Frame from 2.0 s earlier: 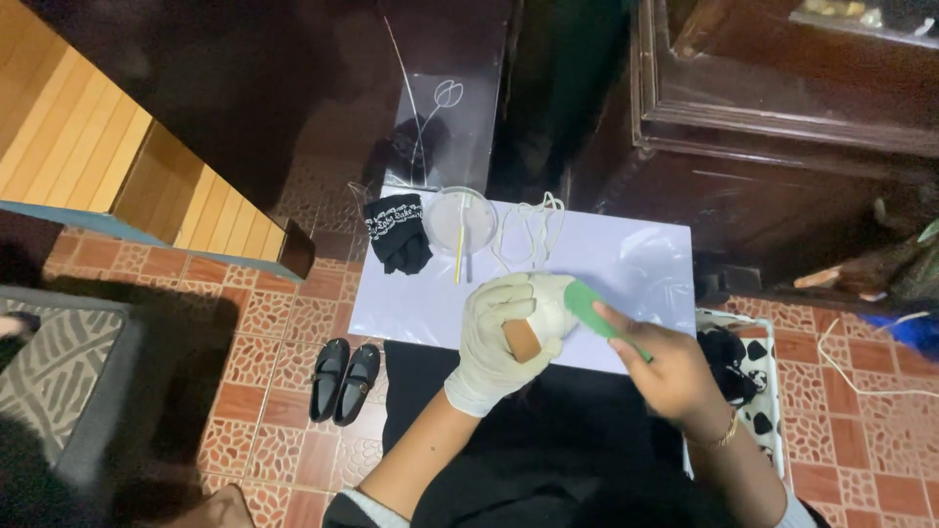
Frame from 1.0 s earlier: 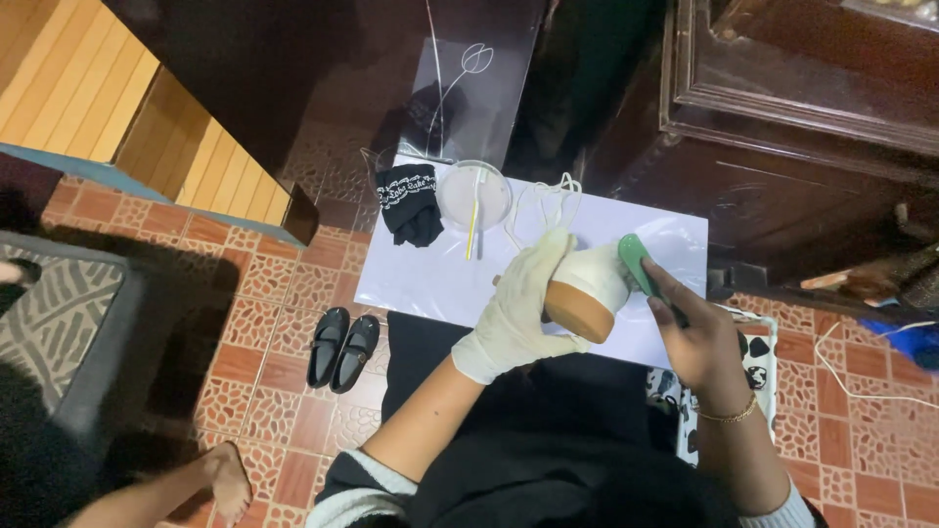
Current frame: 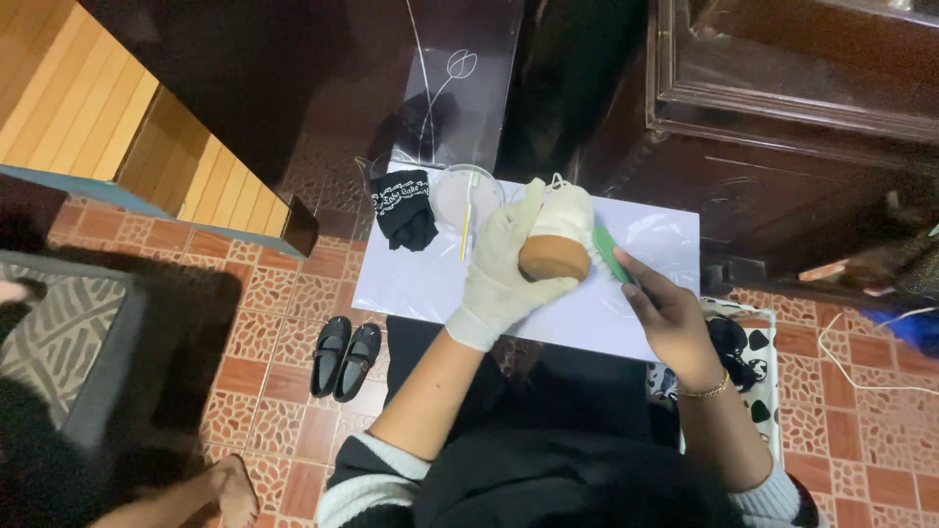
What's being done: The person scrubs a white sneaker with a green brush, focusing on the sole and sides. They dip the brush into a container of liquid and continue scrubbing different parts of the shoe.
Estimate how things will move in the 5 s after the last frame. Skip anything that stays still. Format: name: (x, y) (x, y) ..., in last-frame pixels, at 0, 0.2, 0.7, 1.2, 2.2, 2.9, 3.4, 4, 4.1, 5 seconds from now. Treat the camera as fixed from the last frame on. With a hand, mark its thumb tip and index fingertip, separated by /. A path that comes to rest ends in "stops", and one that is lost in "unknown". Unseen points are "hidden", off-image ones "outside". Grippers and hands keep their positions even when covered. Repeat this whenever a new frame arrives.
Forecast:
white sneaker with brown sole: (558, 239) (548, 252) (541, 293) (521, 315) (527, 296) (539, 279) (539, 276) (540, 279) stops
green scrub brush: (607, 254) (596, 277) (627, 263) (584, 294) (494, 200) (562, 314) (585, 289) (606, 272) (574, 293) (608, 284)
left hand: (573, 294)/(532, 188) (587, 312)/(520, 205) (556, 341)/(523, 248) (506, 358)/(471, 276) (500, 337)/(468, 261) (501, 341)/(480, 273) (494, 337)/(478, 270) (499, 339)/(486, 274) stops
right hand: (624, 286)/(618, 251) (606, 299)/(602, 262) (643, 289)/(636, 251) (600, 315)/(589, 283) (511, 209)/(506, 201) (568, 333)/(565, 308) (585, 309)/(585, 280) (606, 292)/(607, 267) (575, 313)/(573, 287) (609, 302)/(608, 274)

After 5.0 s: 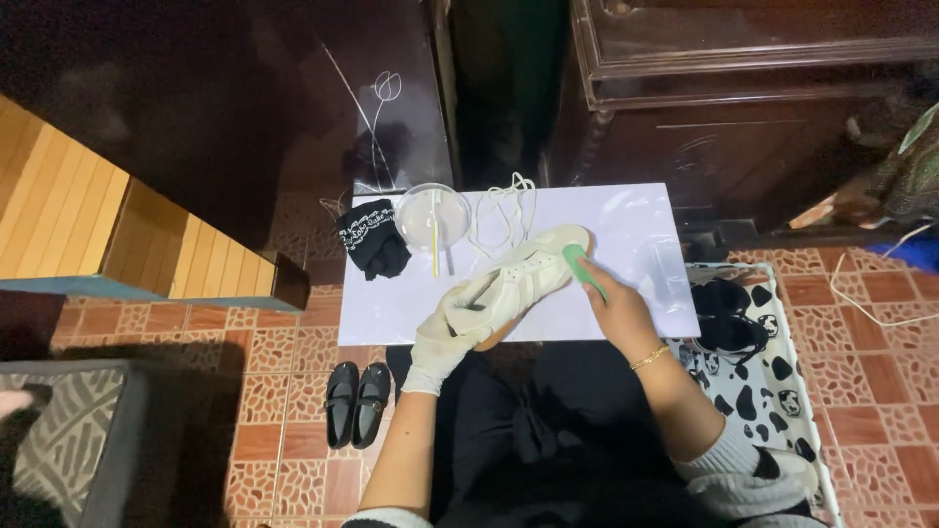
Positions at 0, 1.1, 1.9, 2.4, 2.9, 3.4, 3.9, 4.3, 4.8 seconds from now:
green scrub brush: (581, 268) (582, 265) (571, 270) (587, 261) (580, 261) (564, 279) (581, 270) (590, 272) (575, 261)
left hand: (488, 340)/(462, 287) (499, 330)/(468, 280) (495, 330)/(473, 284) (489, 331)/(473, 286) (490, 341)/(477, 295) (493, 335)/(476, 294) (517, 333)/(486, 286) stops
right hand: (585, 286)/(579, 259) (586, 282)/(582, 257) (580, 290)/(575, 263) (593, 275)/(590, 249) (583, 277)/(580, 249) (573, 302)/(566, 275) (583, 287)/(579, 257) (596, 290)/(588, 260) (579, 279)/(573, 252)

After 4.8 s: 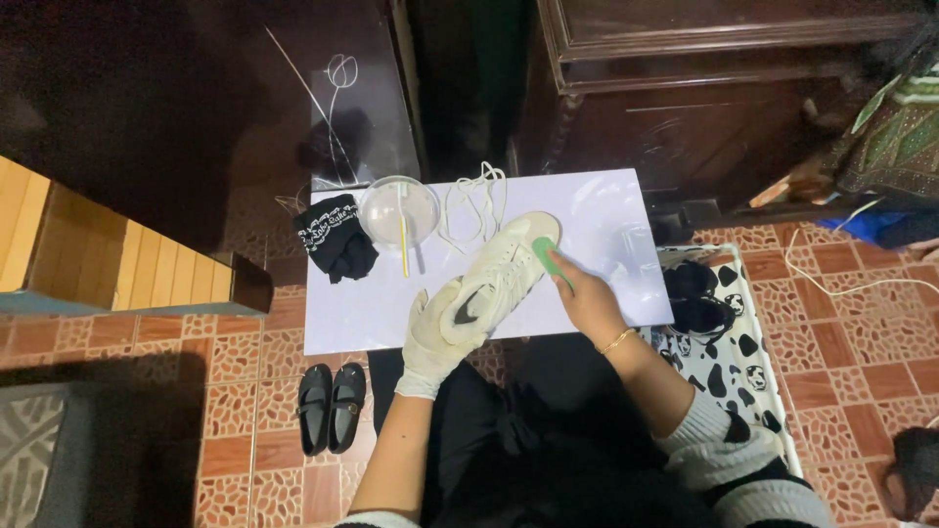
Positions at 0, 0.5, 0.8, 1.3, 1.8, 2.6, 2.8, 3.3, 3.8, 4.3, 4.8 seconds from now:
white sneaker with brown sole: (500, 277) (498, 276) (498, 276) (497, 276) (498, 276) (499, 275) (498, 273) (493, 272) (491, 273) (504, 275) (521, 284)
green scrub brush: (550, 260) (561, 235) (558, 256) (539, 267) (536, 271) (555, 261) (555, 272) (562, 239) (520, 275) (525, 282) (527, 282)
left hand: (494, 338)/(463, 285) (496, 336)/(463, 281) (494, 337)/(461, 282) (494, 335)/(460, 283) (494, 338)/(458, 287) (494, 335)/(460, 284) (493, 331)/(458, 284) (486, 335)/(450, 286) (494, 342)/(447, 271) (498, 331)/(483, 290) (513, 346)/(513, 304)
right hand: (555, 278)/(548, 249) (568, 257)/(563, 229) (563, 275)/(559, 248) (543, 285)/(534, 257) (543, 290)/(533, 259) (561, 275)/(558, 247) (566, 290)/(557, 269) (572, 261)/(566, 234) (529, 291)/(514, 264) (537, 303)/(522, 271) (537, 306)/(526, 278)

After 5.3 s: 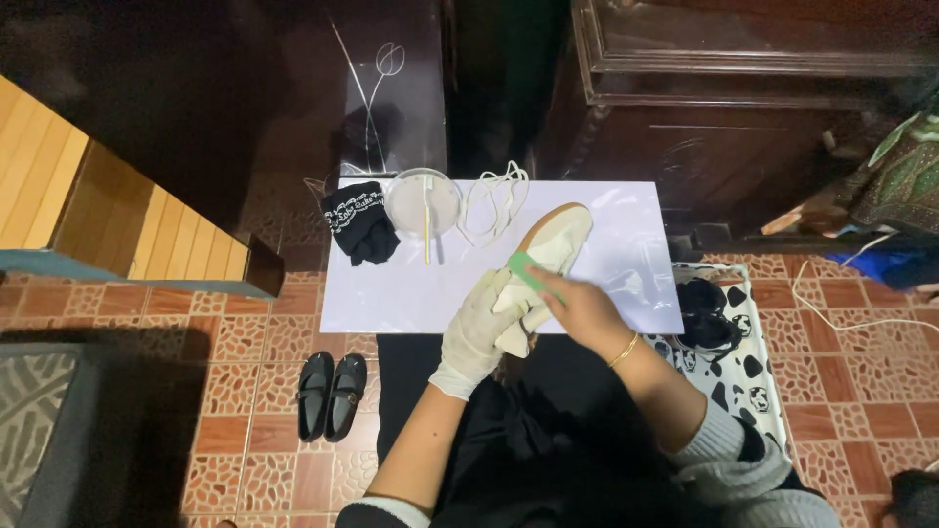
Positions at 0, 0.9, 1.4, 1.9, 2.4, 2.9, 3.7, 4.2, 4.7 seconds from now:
green scrub brush: (530, 274) (465, 184) (542, 275) (546, 273) (578, 236) (567, 246) (556, 244) (526, 273) (534, 273)
left hand: (525, 324)/(517, 284) (524, 310)/(527, 289) (530, 316)/(518, 276) (533, 321)/(534, 295) (532, 327)/(519, 283) (534, 324)/(523, 281) (531, 335)/(532, 318) (528, 331)/(532, 309) (553, 356)/(545, 313)
right hand: (537, 294)/(529, 274) (487, 202)/(473, 185) (548, 293)/(547, 271) (552, 293)/(549, 273) (579, 253)/(574, 238) (571, 264)/(574, 254) (559, 264)/(572, 264) (541, 295)/(530, 278) (543, 290)/(532, 275)

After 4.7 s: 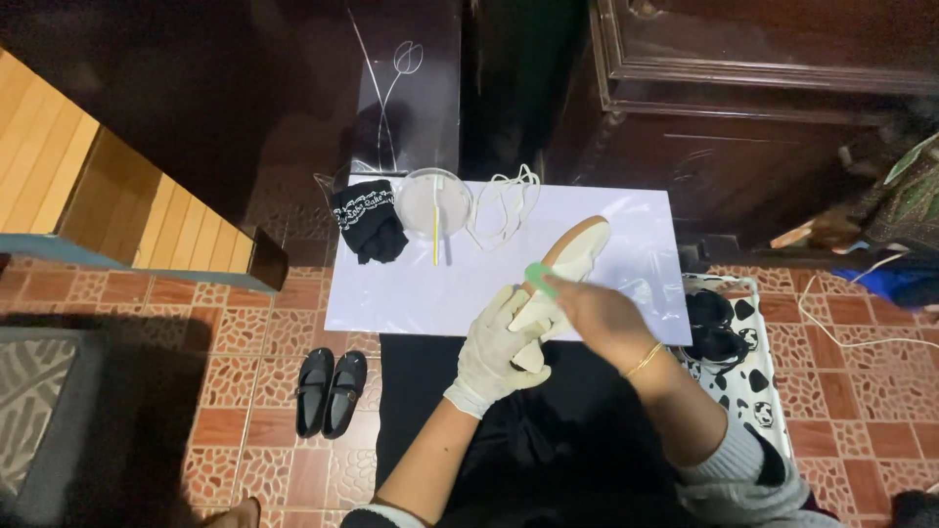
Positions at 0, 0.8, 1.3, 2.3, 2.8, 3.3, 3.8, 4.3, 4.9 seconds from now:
white sneaker with brown sole: (555, 283) (559, 279) (551, 285) (552, 283) (548, 288) (549, 281) (547, 281) (544, 287) (531, 295)
green scrub brush: (541, 280) (514, 301) (567, 252) (535, 297) (560, 290) (605, 259) (566, 283) (554, 270) (449, 211)
left hand: (558, 364)/(551, 321) (540, 343)/(482, 279) (535, 333)/(497, 285) (542, 328)/(502, 286) (539, 338)/(505, 294) (541, 340)/(497, 284) (540, 333)/(492, 284) (532, 338)/(501, 280) (541, 345)/(508, 298)
right hand: (551, 297)/(539, 282) (534, 326)/(532, 315) (579, 274)/(568, 244) (550, 325)/(537, 302) (567, 311)/(551, 281) (614, 278)/(605, 252) (566, 300)/(554, 274) (572, 294)/(568, 269) (471, 214)/(466, 216)

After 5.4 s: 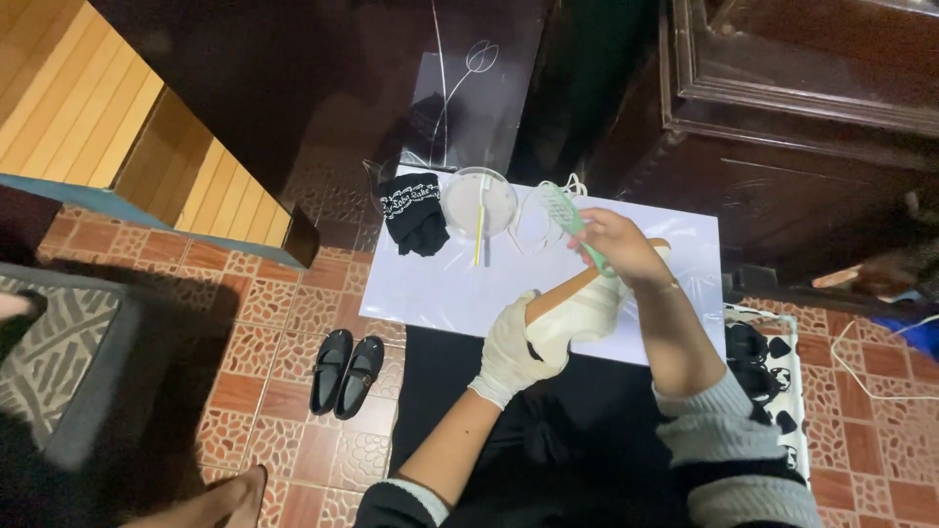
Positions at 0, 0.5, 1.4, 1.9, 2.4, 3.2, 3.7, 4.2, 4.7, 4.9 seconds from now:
green scrub brush: (569, 221) (605, 322) (608, 291) (637, 267) (655, 259) (609, 280) (620, 279) (641, 272) (659, 259) (624, 274)
left hand: (571, 354)/(538, 287) (570, 357)/(541, 287) (558, 353)/(534, 289) (561, 353)/(533, 287) (561, 356)/(535, 290) (556, 351)/(535, 300) (559, 357)/(535, 298) (556, 352)/(536, 299) stops
right hand: (581, 234)/(570, 216) (612, 343)/(608, 320) (617, 318)/(610, 308) (647, 293)/(637, 269) (666, 280)/(658, 258) (619, 308)/(613, 290) (627, 305)/(621, 282) (649, 294)/(642, 264) (668, 282)/(665, 261) (633, 303)/(628, 285)

